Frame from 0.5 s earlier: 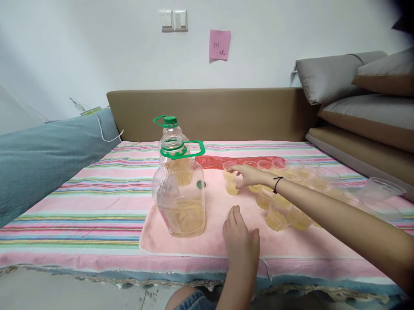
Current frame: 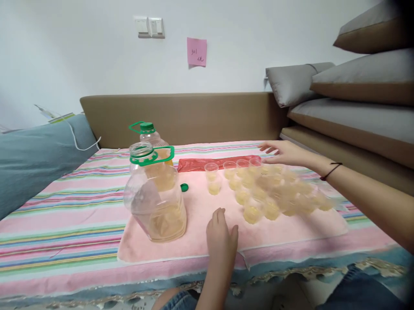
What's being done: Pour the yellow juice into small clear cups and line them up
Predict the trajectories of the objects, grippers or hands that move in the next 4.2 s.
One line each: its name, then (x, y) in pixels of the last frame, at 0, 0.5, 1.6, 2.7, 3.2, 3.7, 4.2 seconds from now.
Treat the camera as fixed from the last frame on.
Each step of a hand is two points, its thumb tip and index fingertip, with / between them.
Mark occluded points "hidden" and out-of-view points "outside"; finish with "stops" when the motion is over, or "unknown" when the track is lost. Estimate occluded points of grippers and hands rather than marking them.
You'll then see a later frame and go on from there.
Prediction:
empty small clear cup: hidden (334, 180) hidden (216, 202) (217, 203) hidden hidden
large uncapped juice jug with green handle: (156, 196) (156, 196) (156, 196) (156, 196) (156, 196) (159, 199) (166, 195)
left hand: (231, 226)/(226, 209) (233, 208)/(231, 211) (230, 201)/(228, 204) (186, 239)/(191, 232) (150, 238)/(135, 234) (139, 235)/(125, 225) (128, 243)/(127, 226)
right hand: (263, 160)/(258, 150) (334, 166)/(333, 161) unknown

